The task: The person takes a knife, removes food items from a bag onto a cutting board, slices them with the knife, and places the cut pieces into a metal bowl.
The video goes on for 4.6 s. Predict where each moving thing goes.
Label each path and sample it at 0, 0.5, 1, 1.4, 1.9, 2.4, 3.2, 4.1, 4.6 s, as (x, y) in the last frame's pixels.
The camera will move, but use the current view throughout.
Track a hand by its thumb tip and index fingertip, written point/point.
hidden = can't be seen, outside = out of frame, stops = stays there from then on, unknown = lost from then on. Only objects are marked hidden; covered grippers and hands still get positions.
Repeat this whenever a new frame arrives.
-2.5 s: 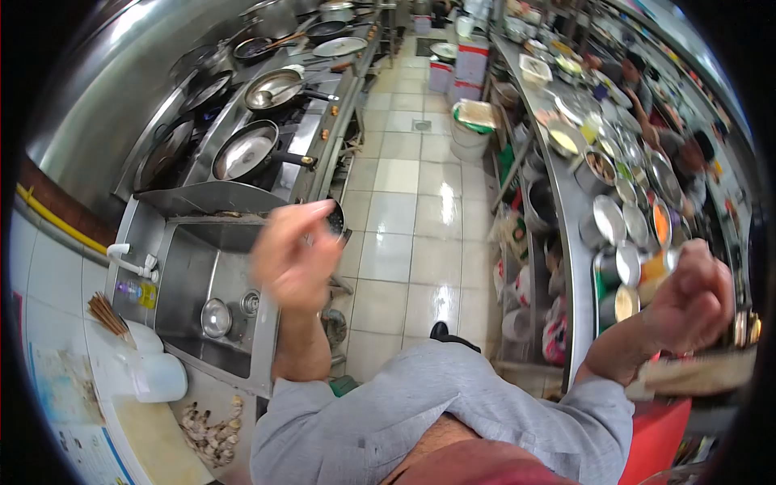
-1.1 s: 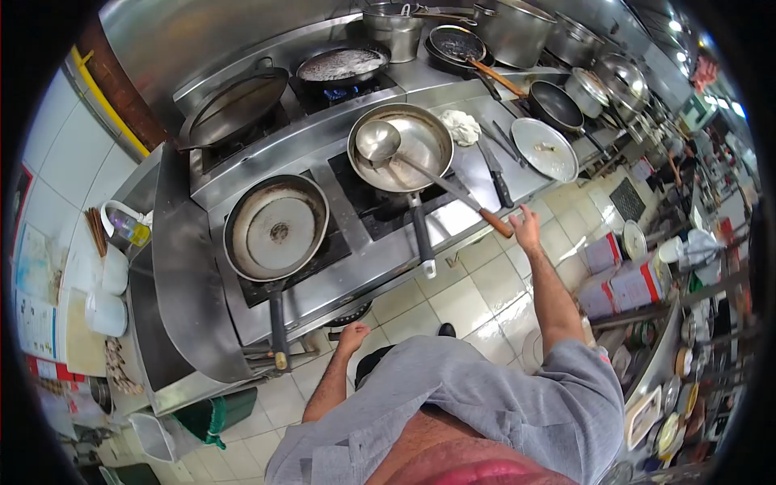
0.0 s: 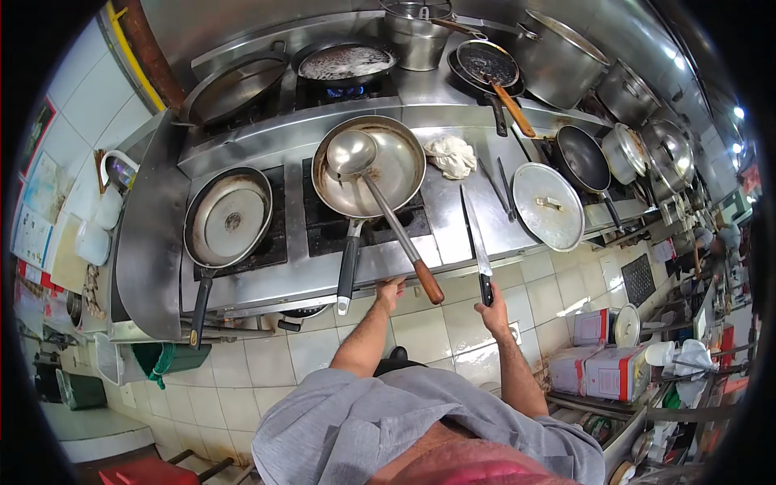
long black-handled knife: (478, 249) (476, 245) (477, 245) (487, 251) (330, 202) (92, 370) (82, 428) (91, 457) hidden
left hand: (405, 275)/(400, 273) (405, 274)/(399, 274) (404, 274)/(399, 272) (403, 275)/(395, 271) (287, 373)/(284, 376) (193, 433)/(196, 433) outside unknown
right hand: (476, 305)/(490, 282) (475, 307)/(489, 283) (479, 306)/(488, 283) (486, 309)/(496, 283) (338, 302)/(342, 285) (125, 403)/(123, 394) (91, 422)/(89, 420) (89, 441)/(89, 444) unknown

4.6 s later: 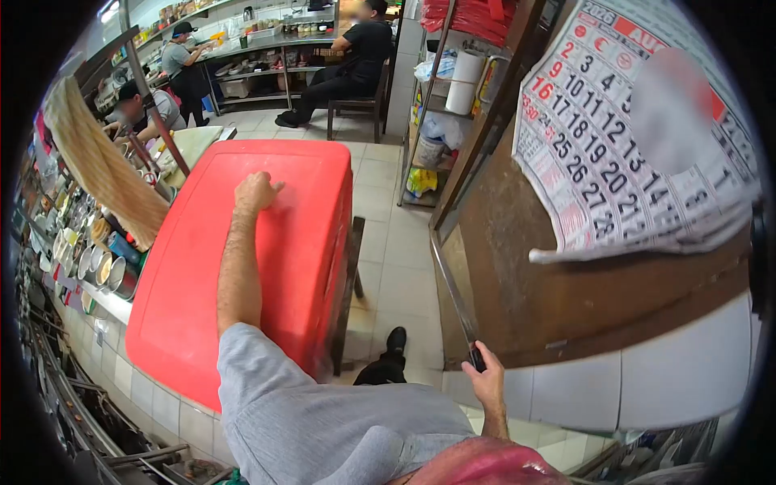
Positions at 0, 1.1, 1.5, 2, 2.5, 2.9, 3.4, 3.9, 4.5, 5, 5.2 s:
long black-handled knife: (458, 306) (382, 100) (327, 107) (275, 94) (207, 94) (194, 103) (190, 106) (173, 114) (166, 147) stops
clear plastic bag of white balls: hidden (168, 161) (168, 161) (166, 159) (182, 135) (180, 136) (181, 120) (180, 113) (178, 119) (175, 130) (176, 129)
left hand: (284, 186)/(266, 181) (287, 101)/(274, 101) (202, 135)/(194, 136) (178, 160)/(172, 159) (166, 131)/(166, 137) (162, 134)/(165, 139) (166, 116)/(165, 122) (169, 108)/(168, 112) (166, 116)/(165, 121) (159, 130)/(160, 135) (160, 125)/(158, 131)
right hand: (465, 365)/(478, 343) (406, 118)/(401, 111) (353, 112)/(346, 107) (298, 94)/(292, 92) (229, 83)/(221, 85) (212, 89)/(204, 91) (206, 91)/(198, 93) (187, 102)/(179, 105) (173, 135)/(168, 138) (180, 125)/(174, 125) (176, 128)/(170, 134)

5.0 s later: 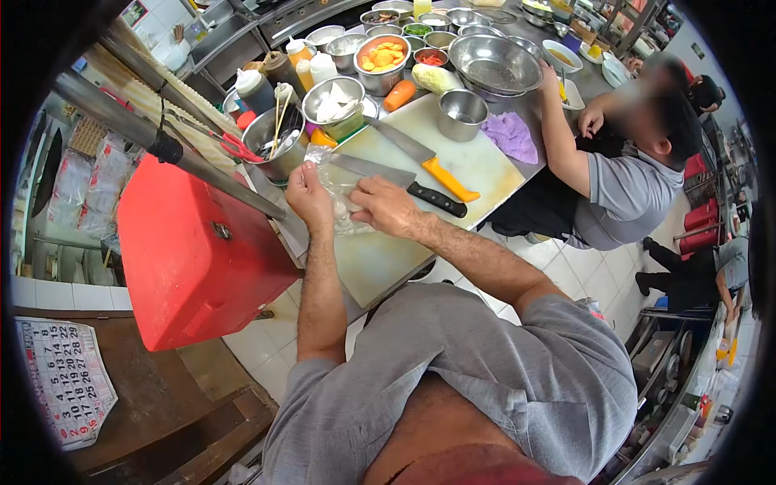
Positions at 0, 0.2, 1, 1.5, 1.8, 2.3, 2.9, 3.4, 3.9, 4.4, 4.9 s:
long black-handled knife: (395, 178) (395, 178) (395, 178) (401, 181) (428, 190) (434, 193) (442, 219) (440, 203) (443, 221) (447, 210) (447, 204)
clear plastic bag of white balls: (343, 202) (370, 205) (331, 172) stops
small white food ball: hidden hidden hidden hidden hidden (397, 180) (391, 186) (388, 174) (411, 155) (435, 136) (460, 117)
left hand: (310, 161)/(311, 162) (353, 162)/(346, 156) (340, 195)/(334, 169) (388, 208)/(383, 191) (375, 191)/(370, 176) (395, 187)/(393, 177) (393, 187)/(392, 177) (396, 180)/(385, 167) (415, 168)/(417, 162) (439, 104)/(433, 86) (393, 188)/(389, 175)
right hand: (358, 218)/(352, 200) (380, 206)/(364, 189) (397, 191)/(397, 188) (429, 213)/(422, 188) (472, 224)/(466, 200) (462, 239)/(459, 206) (482, 274)/(471, 241) (483, 258)/(469, 231) (495, 268)/(469, 248) (485, 265)/(474, 239) (482, 255)/(476, 224)

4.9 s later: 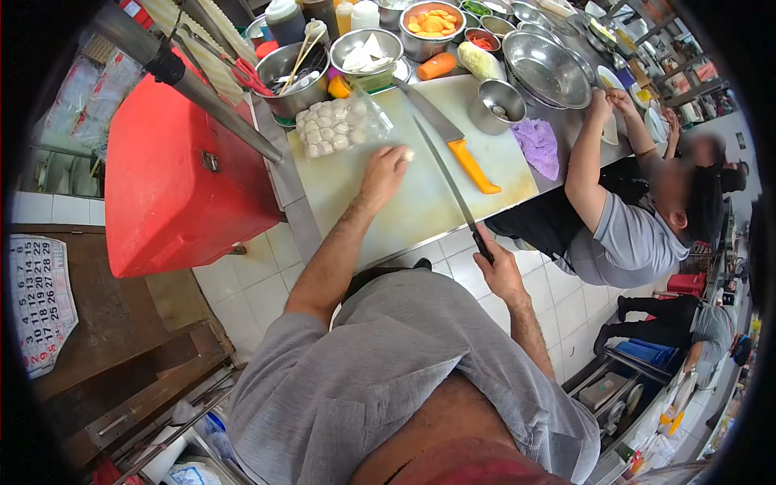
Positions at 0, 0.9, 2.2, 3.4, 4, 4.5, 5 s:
long black-handled knife: (456, 194) (449, 209) (458, 182) (440, 152) (440, 152) (444, 157) (441, 167)
left hand: (404, 161)/(404, 147) (412, 157)/(410, 147) (470, 102)/(467, 86) (343, 170)/(343, 136) (343, 160)/(344, 139) (347, 154)/(340, 142) (405, 165)/(410, 141)
right hand: (476, 257)/(480, 225) (472, 277)/(475, 243) (464, 232)/(463, 206) (366, 149)/(371, 140) (382, 163)/(383, 145) (441, 211)/(454, 178) (454, 219)/(459, 187)

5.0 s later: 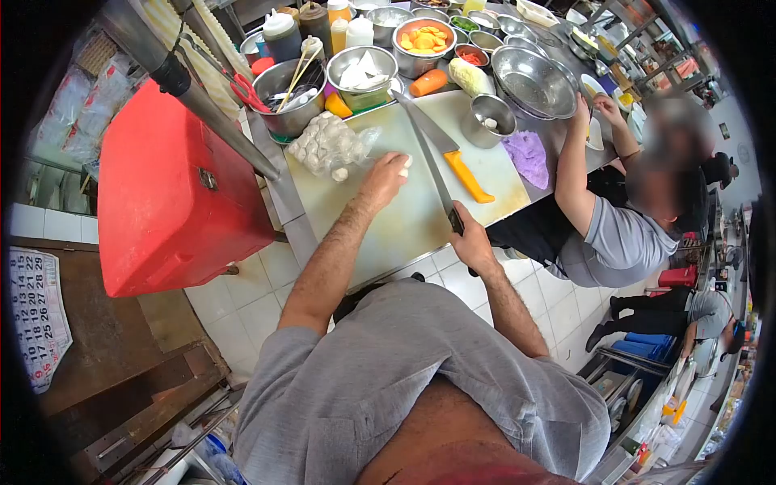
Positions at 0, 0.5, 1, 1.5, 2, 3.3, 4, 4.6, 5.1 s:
long black-handled knife: (439, 182) (434, 186) (439, 187) (440, 198) (433, 192) (503, 166) (487, 181) (442, 169) (442, 163)
left hand: (403, 180)/(407, 157) (404, 175)/(404, 154) (410, 172)/(408, 153) (411, 172)/(408, 154) (408, 170)/(407, 154) (468, 142)/(460, 131) (502, 119)/(496, 105) (345, 169)/(344, 159) (355, 166)/(348, 158)
right hand: (453, 231)/(457, 200) (454, 240)/(455, 206) (455, 248)/(458, 212) (463, 260)/(462, 225) (453, 249)/(452, 213) (512, 228)/(511, 196) (503, 239)/(499, 208) (413, 191)/(403, 177) (449, 217)/(454, 192)

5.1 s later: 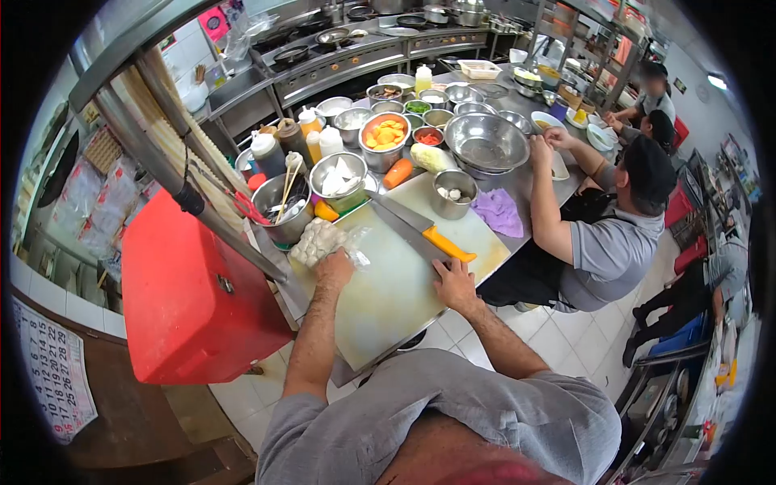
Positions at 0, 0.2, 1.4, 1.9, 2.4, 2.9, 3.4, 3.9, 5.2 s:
long black-handled knife: (418, 242) (425, 249) (426, 282) (425, 283) (421, 273) (421, 278) (411, 270) (417, 280) (510, 256)
small white food ball: (344, 275) (346, 277) (397, 257) (393, 257) (392, 252) (388, 253) (385, 253) (391, 244) hidden
left hand: (348, 261)/(341, 255) (356, 283)/(348, 272) (399, 269)/(395, 249) (396, 267)/(384, 245) (393, 262)/(385, 244) (395, 260)/(385, 245) (393, 258)/(384, 244) (391, 256)/(383, 244) (472, 175)/(462, 167)
right hand: (437, 288)/(435, 264) (442, 292)/(441, 266) (443, 314)/(441, 293) (444, 315)/(442, 291) (445, 313)/(440, 283) (451, 322)/(443, 293) (439, 310)/(430, 283) (443, 318)/(435, 290) (508, 299)/(517, 271)

